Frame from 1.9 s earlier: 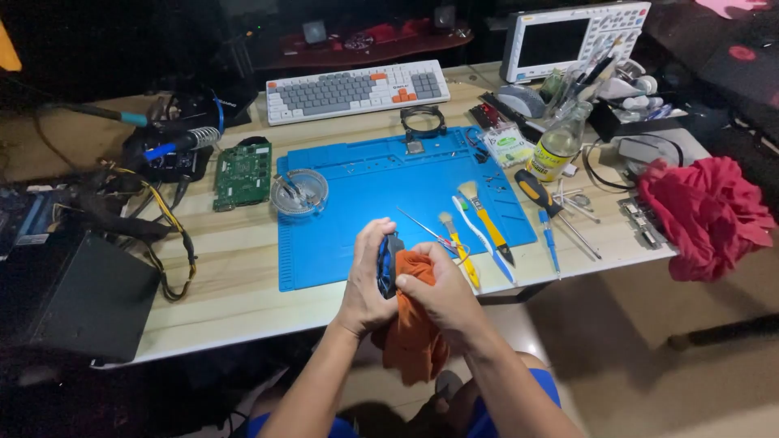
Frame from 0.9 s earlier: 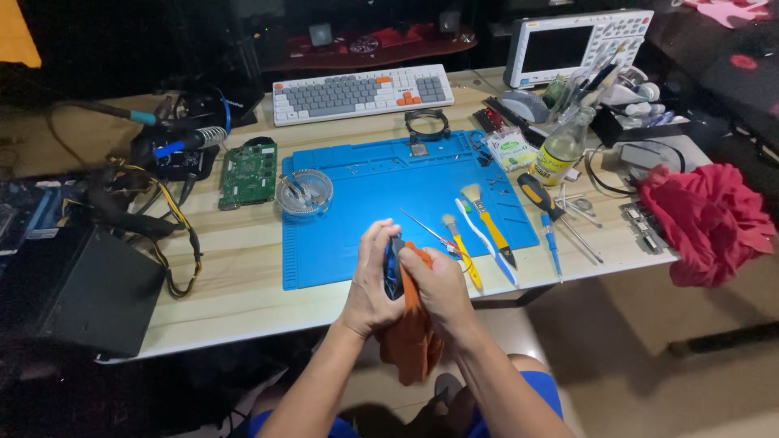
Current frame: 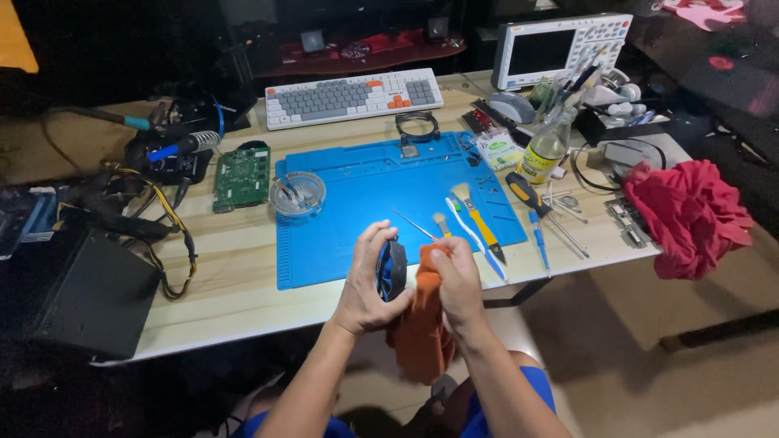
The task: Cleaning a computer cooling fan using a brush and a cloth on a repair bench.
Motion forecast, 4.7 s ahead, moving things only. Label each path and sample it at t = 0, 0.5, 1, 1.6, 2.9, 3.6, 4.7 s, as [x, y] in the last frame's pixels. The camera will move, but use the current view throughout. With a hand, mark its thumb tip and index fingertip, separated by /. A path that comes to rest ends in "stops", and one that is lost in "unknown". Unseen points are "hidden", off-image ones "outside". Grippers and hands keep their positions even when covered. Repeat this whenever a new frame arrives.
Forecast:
orange cloth: [424, 321] [413, 329] [421, 329] [410, 347] [416, 334] [414, 323] [413, 343]
left hand: [414, 295]/[396, 228] [411, 298]/[392, 228] [413, 299]/[391, 229] [406, 293]/[380, 218] [413, 302]/[370, 219] [408, 310]/[371, 225] [408, 313]/[350, 222]
right hand: [436, 249]/[432, 243] [405, 259]/[401, 259] [401, 246]/[399, 244] [399, 274]/[401, 264] [404, 269]/[407, 252] [397, 257]/[395, 249] [413, 278]/[414, 267]

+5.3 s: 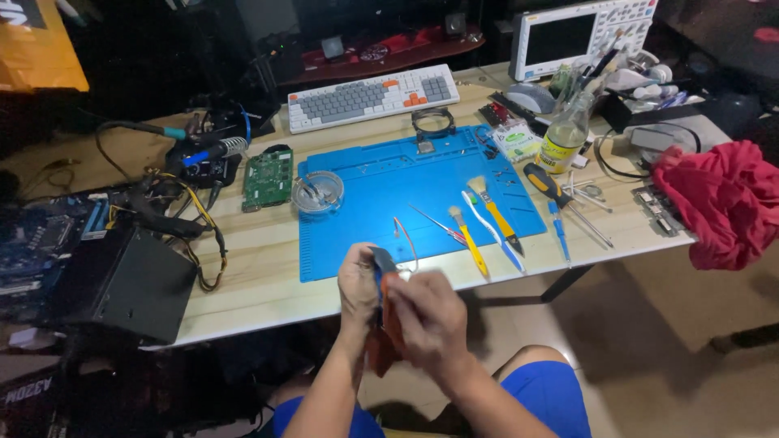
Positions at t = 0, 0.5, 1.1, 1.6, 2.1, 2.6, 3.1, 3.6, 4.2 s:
blue-bladed round cooling fan: [382, 274] [387, 260] [370, 262] [370, 273] [386, 297] [389, 290] [392, 306] [396, 309] [383, 314]
orange cloth: [386, 335] [405, 335] [402, 333] [391, 344] [423, 347] [418, 367] [422, 366] [428, 372] [404, 349]
left hand: [363, 253]/[380, 255] [376, 253]/[400, 268] [353, 240]/[377, 253] [345, 256]/[363, 258] [345, 275]/[366, 251] [337, 281]/[351, 257] [352, 306]/[366, 269] [370, 314]/[377, 270] [338, 311]/[379, 287]
right hand: [393, 293]/[385, 280] [402, 274]/[392, 264] [373, 257]/[374, 254] [393, 313]/[395, 303] [423, 285]/[420, 271] [420, 306]/[422, 283] [415, 313]/[409, 304] [420, 330]/[411, 319] [408, 358]/[400, 346]

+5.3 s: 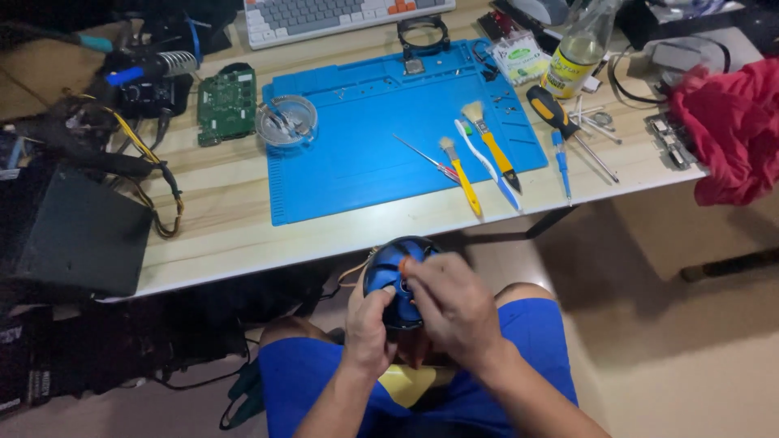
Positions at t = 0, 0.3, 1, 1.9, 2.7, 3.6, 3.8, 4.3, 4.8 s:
blue-bladed round cooling fan: [399, 282] [399, 291] [407, 295] [412, 284] [423, 288] [425, 292] [430, 298] [435, 300] [415, 301]
orange cloth: [414, 343] [411, 264] [412, 284] [480, 287] [484, 283] [483, 290] [480, 334] [475, 334] [475, 323]
left hand: [391, 292]/[394, 272] [396, 295]/[400, 264] [398, 299]/[403, 280] [418, 306]/[415, 270] [430, 312]/[431, 293] [428, 306]/[424, 284] [431, 304]/[434, 281] [388, 293]/[432, 282] [398, 288]/[401, 281]
right hand: [409, 282]/[402, 267] [409, 266]/[408, 260] [421, 286]/[417, 281] [413, 298]/[407, 287] [426, 306]/[418, 305] [439, 310]/[431, 300] [500, 288]/[490, 276] [458, 292]/[472, 284] [467, 269]/[463, 258]

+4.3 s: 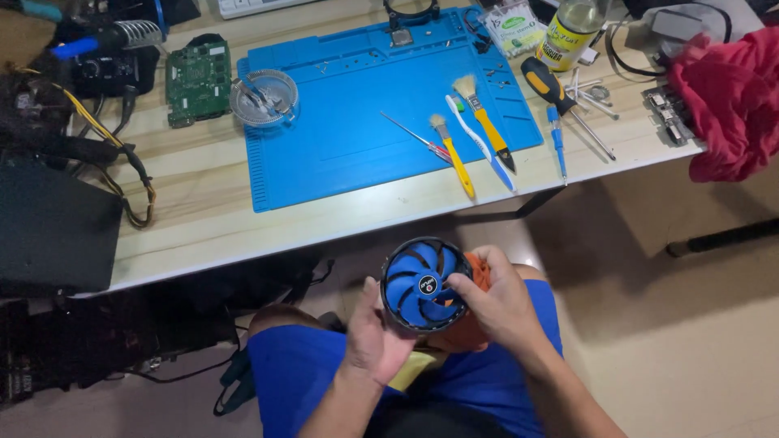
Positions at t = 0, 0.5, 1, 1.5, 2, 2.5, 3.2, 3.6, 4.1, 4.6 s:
blue-bladed round cooling fan: [427, 285] [407, 286] [405, 285] [406, 292] [409, 294] [403, 289] [399, 295] [410, 303] [400, 305] [415, 305]
orange cloth: [467, 319] [468, 307] [429, 337] [440, 325] [453, 321] [419, 258] [447, 256] [444, 332] [405, 276] [471, 288]
left hand: [379, 280]/[423, 266] [388, 273]/[392, 266] [378, 277]/[382, 269] [382, 281]/[385, 283] [385, 284]/[387, 283] [386, 288]/[380, 284] [390, 289]/[384, 292] [393, 294]/[390, 295] [414, 307]/[395, 291] [416, 311]/[398, 297]
right hand: [450, 276]/[465, 268] [460, 253]/[455, 241] [438, 312]/[434, 305] [433, 305]/[427, 307] [448, 262]/[447, 260] [425, 271]/[425, 269] [407, 274]/[396, 262] [421, 276]/[415, 276] [409, 285]/[405, 278] [436, 312]/[431, 310]

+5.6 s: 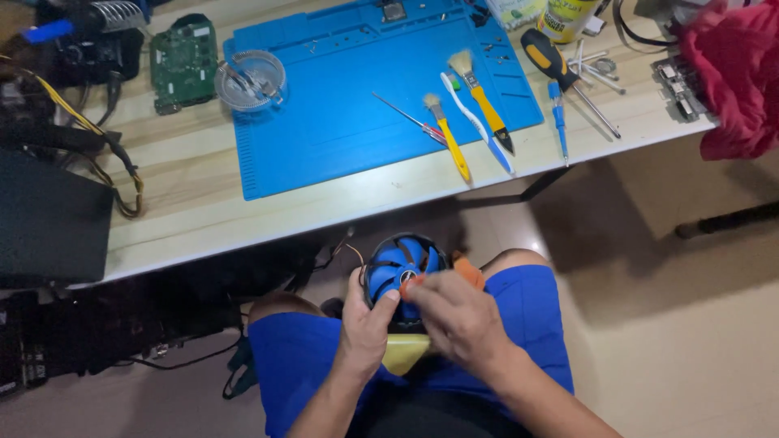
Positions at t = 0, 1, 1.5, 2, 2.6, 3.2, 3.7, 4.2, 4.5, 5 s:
blue-bladed round cooling fan: [407, 280] [423, 301] [418, 317] [403, 310] [348, 136] [346, 113] stops
orange cloth: [466, 274] [451, 310] [448, 313] [459, 296] [404, 262] [406, 200] [384, 210] [392, 230] [396, 232] [400, 209]
left hand: [393, 291]/[386, 274] [399, 338]/[396, 269] [408, 356]/[413, 273] [379, 321]/[398, 272] [307, 134]/[324, 105] [312, 127]/[313, 107] [307, 135]/[300, 108] stops
right hand: [424, 297]/[408, 290] [452, 270]/[451, 254] [445, 273]/[430, 263] [470, 262]/[448, 252] [382, 150]/[401, 177] [387, 126]/[380, 131] [381, 138]/[372, 100] [380, 149]/[363, 129] [384, 149]/[365, 126] [385, 131]/[386, 121]

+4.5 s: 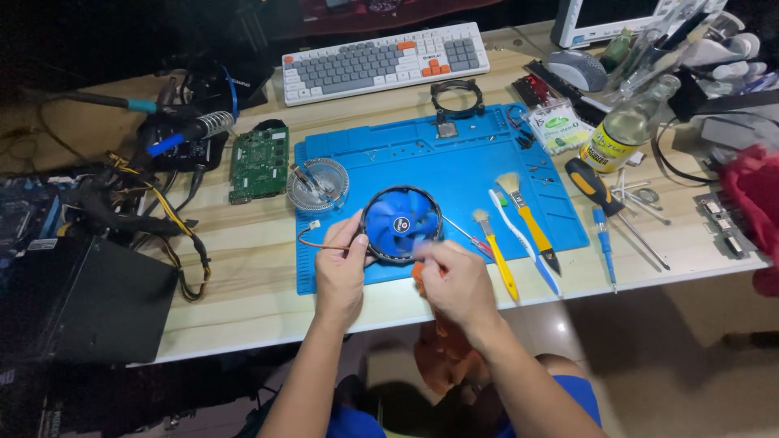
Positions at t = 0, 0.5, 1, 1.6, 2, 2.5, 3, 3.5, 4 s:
blue-bladed round cooling fan: [402, 224] [401, 226] [410, 226] [401, 234] [387, 394] [371, 428] [390, 432] outside outside
orange cloth: [443, 346] [446, 319] [447, 328] [447, 355] [456, 395] [472, 426] outside [478, 424] [471, 422]
left hand: [360, 237]/[355, 211] [361, 238]/[358, 213] [372, 234]/[366, 215] [379, 242]/[380, 222] [391, 349]/[402, 324] [377, 401]/[415, 383] [418, 397]/[433, 389] [445, 433]/[461, 424] outside
right hand: [435, 261]/[419, 238] [438, 244]/[438, 230] [438, 245]/[432, 241] [429, 271]/[437, 242] [493, 418]/[479, 392] [514, 410]/[482, 398] [485, 427]/[463, 399] [461, 426]/[454, 411] [482, 405]/[476, 395]

